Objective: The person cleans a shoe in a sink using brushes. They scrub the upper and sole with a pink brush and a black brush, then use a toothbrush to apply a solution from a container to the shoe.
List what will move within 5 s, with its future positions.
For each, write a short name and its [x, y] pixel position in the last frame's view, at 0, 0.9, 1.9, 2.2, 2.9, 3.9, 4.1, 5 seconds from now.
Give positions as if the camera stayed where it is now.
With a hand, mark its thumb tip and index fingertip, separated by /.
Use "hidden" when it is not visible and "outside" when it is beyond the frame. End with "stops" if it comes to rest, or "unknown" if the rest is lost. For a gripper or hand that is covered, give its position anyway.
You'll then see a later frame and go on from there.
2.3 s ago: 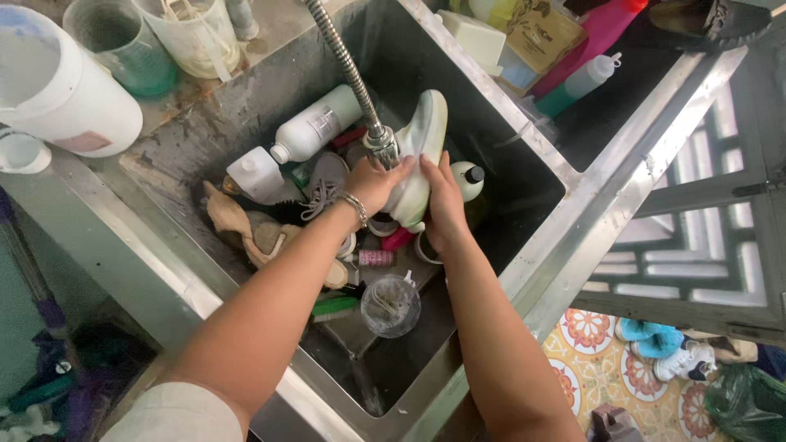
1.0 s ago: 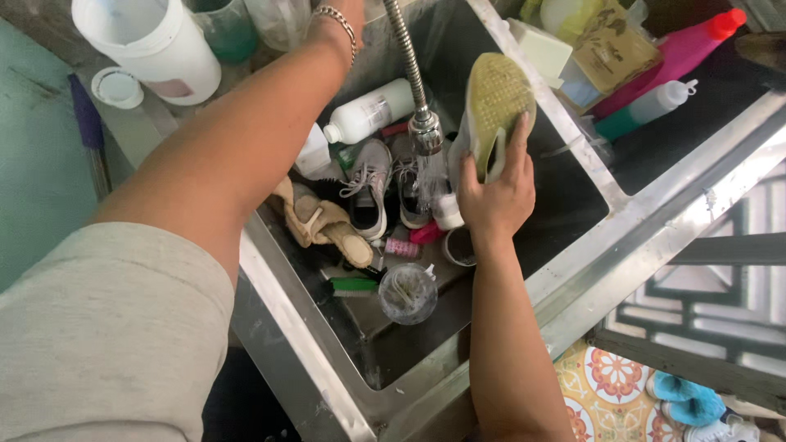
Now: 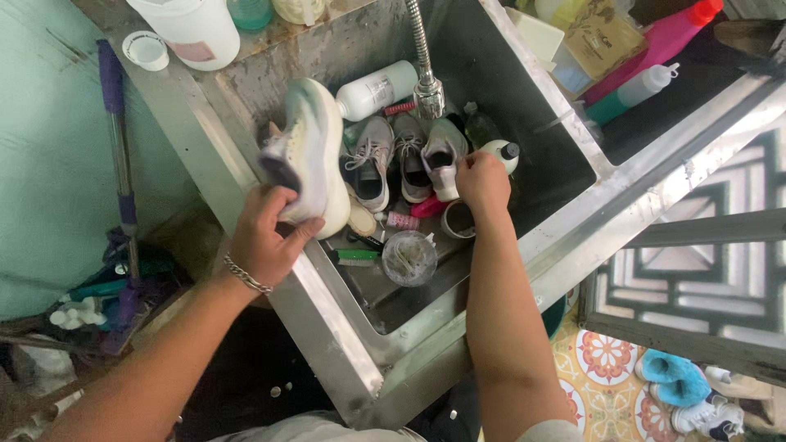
white sneaker with yellowish sole: [308, 157] [321, 153] [312, 168] [319, 169] [324, 178] [364, 281] [364, 286] [371, 281]
pink scrub brush: [427, 206] hidden [411, 261] [412, 246] [407, 251] [412, 326] [387, 320] [395, 328]
left hand: [322, 221]/[294, 203] [316, 205]/[297, 193] [311, 203]/[289, 195] [316, 202]/[293, 195] [321, 205]/[299, 194] [371, 377]/[341, 316] [372, 388]/[345, 344] [376, 380]/[346, 355]
right hand: [461, 163]/[466, 165] [430, 201]/[430, 209] [424, 245]/[425, 245] [427, 261]/[438, 245] [411, 254]/[427, 255] [435, 324]/[431, 338] [390, 306]/[410, 321] [399, 322]/[415, 335]

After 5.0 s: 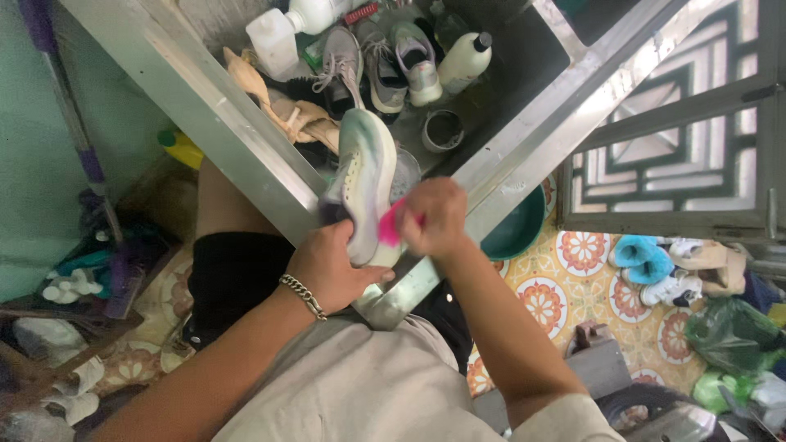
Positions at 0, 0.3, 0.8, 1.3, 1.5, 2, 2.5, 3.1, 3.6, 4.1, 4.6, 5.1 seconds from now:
white sneaker with yellowish sole: [364, 187] [361, 187] [355, 188] [359, 189] [358, 185] [360, 188] [364, 185] [383, 187] [386, 238] [374, 260] [359, 259] [317, 235]
pink scrub brush: [393, 225] [399, 229] [407, 238] [396, 249] [417, 225] [419, 223] [393, 250] [395, 241] [409, 235] [450, 205] [406, 224] [384, 168]
left hand: [383, 273]/[351, 258] [385, 276]/[353, 254] [381, 280]/[344, 258] [371, 273]/[345, 254] [386, 276]/[351, 255] [387, 277]/[347, 256] [381, 268]/[349, 259] [386, 278]/[351, 264] [383, 313]/[338, 293] [366, 263]/[323, 292] [351, 253]/[324, 285] [289, 239]/[280, 270]
right hand: [397, 214]/[412, 228] [406, 219]/[420, 231] [398, 254]/[409, 261] [385, 257]/[406, 272] [410, 233]/[414, 251] [417, 224]/[428, 237] [381, 271]/[392, 279] [387, 263]/[395, 269] [394, 254]/[413, 267] [440, 213]/[457, 226] [399, 251]/[413, 255] [387, 180]/[393, 183]

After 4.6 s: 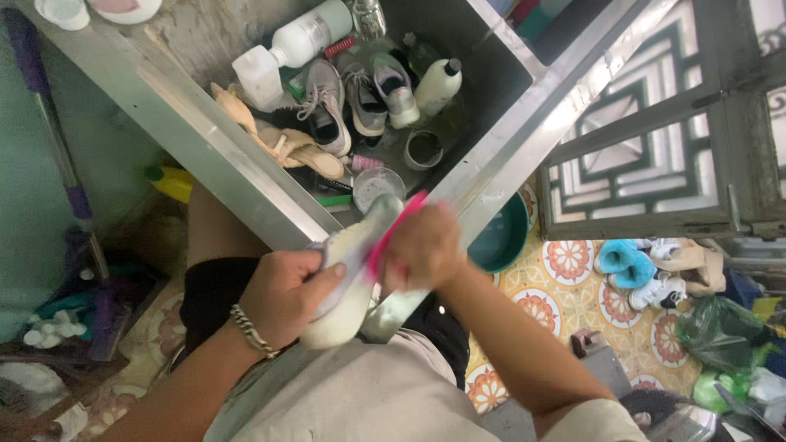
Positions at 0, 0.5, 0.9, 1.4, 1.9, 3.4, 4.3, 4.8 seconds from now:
white sneaker with yellowish sole: [350, 270] [308, 250] [306, 248] [320, 243] [341, 254] [356, 255] stops
pink scrub brush: [393, 232] [369, 187] [376, 194] [421, 140] [388, 204] [398, 235] [437, 212] [394, 231]
left hand: [342, 264]/[317, 298] [282, 255]/[273, 287] [284, 258]/[272, 291] [304, 231]/[285, 270] [335, 243]/[306, 278] [343, 255]/[320, 293] [338, 251]/[314, 289] [344, 249]/[313, 292]
right hand: [388, 258]/[401, 262] [373, 198]/[380, 201] [373, 210]/[379, 214] [425, 141]/[431, 164] [394, 188]/[414, 207] [403, 230]/[410, 257] [440, 206]/[452, 235] [389, 240]/[405, 257]

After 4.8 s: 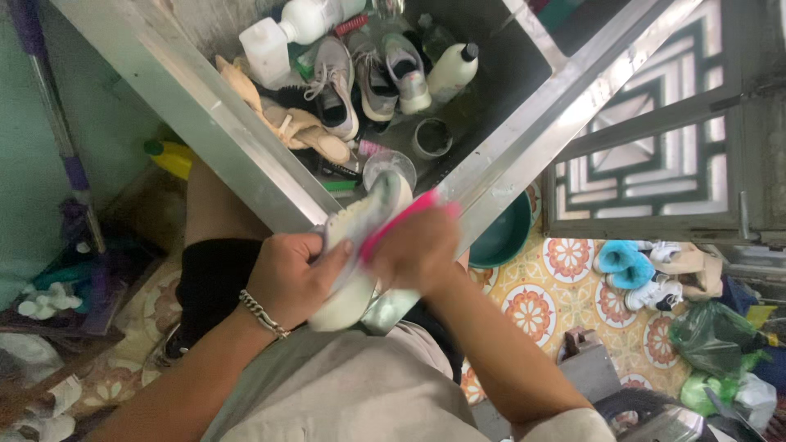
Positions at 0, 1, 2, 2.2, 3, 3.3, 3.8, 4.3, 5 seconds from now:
white sneaker with yellowish sole: [359, 248] [357, 267] [349, 265] [352, 261] [286, 193] [286, 193] [293, 184] [300, 189] [233, 165]
pink scrub brush: [403, 222] [412, 202] [418, 200] [420, 201] [400, 156] [406, 176] [415, 203] [419, 184] [431, 136]
left hand: [349, 239]/[315, 280] [337, 264]/[288, 287] [336, 255]/[291, 289] [329, 252]/[290, 293] [268, 209]/[251, 213] [291, 243]/[213, 199] [317, 267]/[280, 219] [304, 236]/[270, 194] [241, 253]/[139, 87]
right hand: [397, 232]/[412, 250] [405, 210]/[416, 222] [395, 230]/[409, 242] [412, 214]/[419, 230] [409, 163]/[407, 156] [397, 181]/[401, 182] [407, 203]/[409, 199] [404, 191]/[405, 186] [439, 138]/[436, 127]

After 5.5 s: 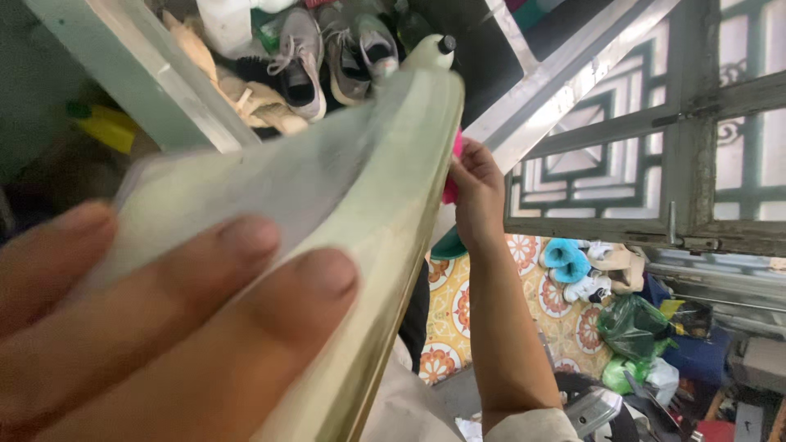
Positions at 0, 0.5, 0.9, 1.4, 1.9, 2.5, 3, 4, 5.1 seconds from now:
white sneaker with yellowish sole: [313, 233] [370, 215] [362, 197] [373, 197] [360, 196] [367, 199] [362, 203] [359, 194] [309, 276]
pink scrub brush: [453, 168] [464, 169] [365, 200] [328, 235] [340, 207] [358, 226] [358, 237] [342, 244] [364, 237]
left hand: [229, 277]/[138, 145] [363, 253]/[343, 185] [359, 242]/[339, 185] [348, 236]/[340, 215] [359, 237]/[335, 203] [368, 234]/[345, 198] [365, 230]/[343, 194] [356, 243]/[333, 196] [305, 315]/[297, 258]
right hand: [449, 154]/[449, 148] [461, 171]/[462, 186] [338, 202]/[366, 210] [288, 242]/[328, 252] [325, 217]/[345, 225] [329, 245]/[349, 245] [343, 252]/[354, 260] [319, 259]/[340, 278] [328, 260]/[347, 286]

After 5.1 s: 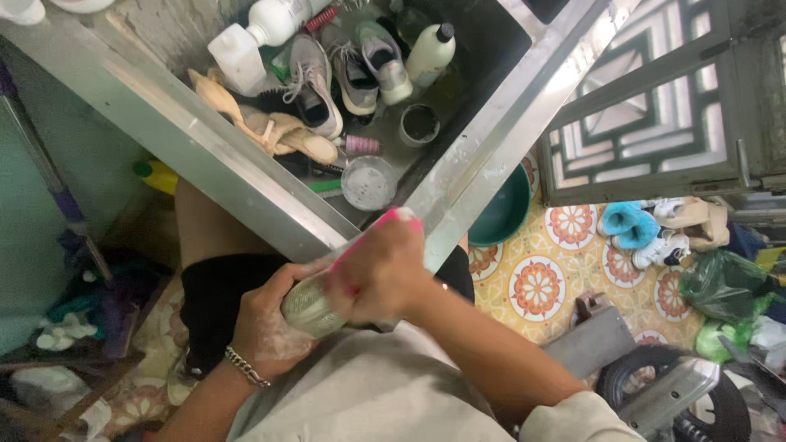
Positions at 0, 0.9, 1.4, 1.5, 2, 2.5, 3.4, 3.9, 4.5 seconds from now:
white sneaker with yellowish sole: [338, 285] [339, 283] [347, 265] [363, 236] [397, 218] [416, 210] [437, 218] [441, 207] [423, 203]
pink scrub brush: [378, 239] [401, 248] [472, 202] [490, 190] [418, 160] [491, 189] [483, 200] [477, 232] [460, 232]
left hand: [340, 322]/[323, 270] [334, 335]/[303, 284] [337, 326]/[297, 268] [289, 273]/[303, 256] [407, 273]/[365, 138] [408, 131]/[414, 181] [428, 174]/[448, 204] [425, 176]/[452, 176] [389, 151]/[413, 173]
right hand: [349, 267]/[370, 289] [376, 264]/[385, 277] [476, 191]/[475, 211] [508, 181]/[497, 207] [397, 224]/[412, 173] [519, 183]/[503, 201] [474, 195]/[471, 223] [445, 254]/[479, 259] [420, 250]/[450, 271]

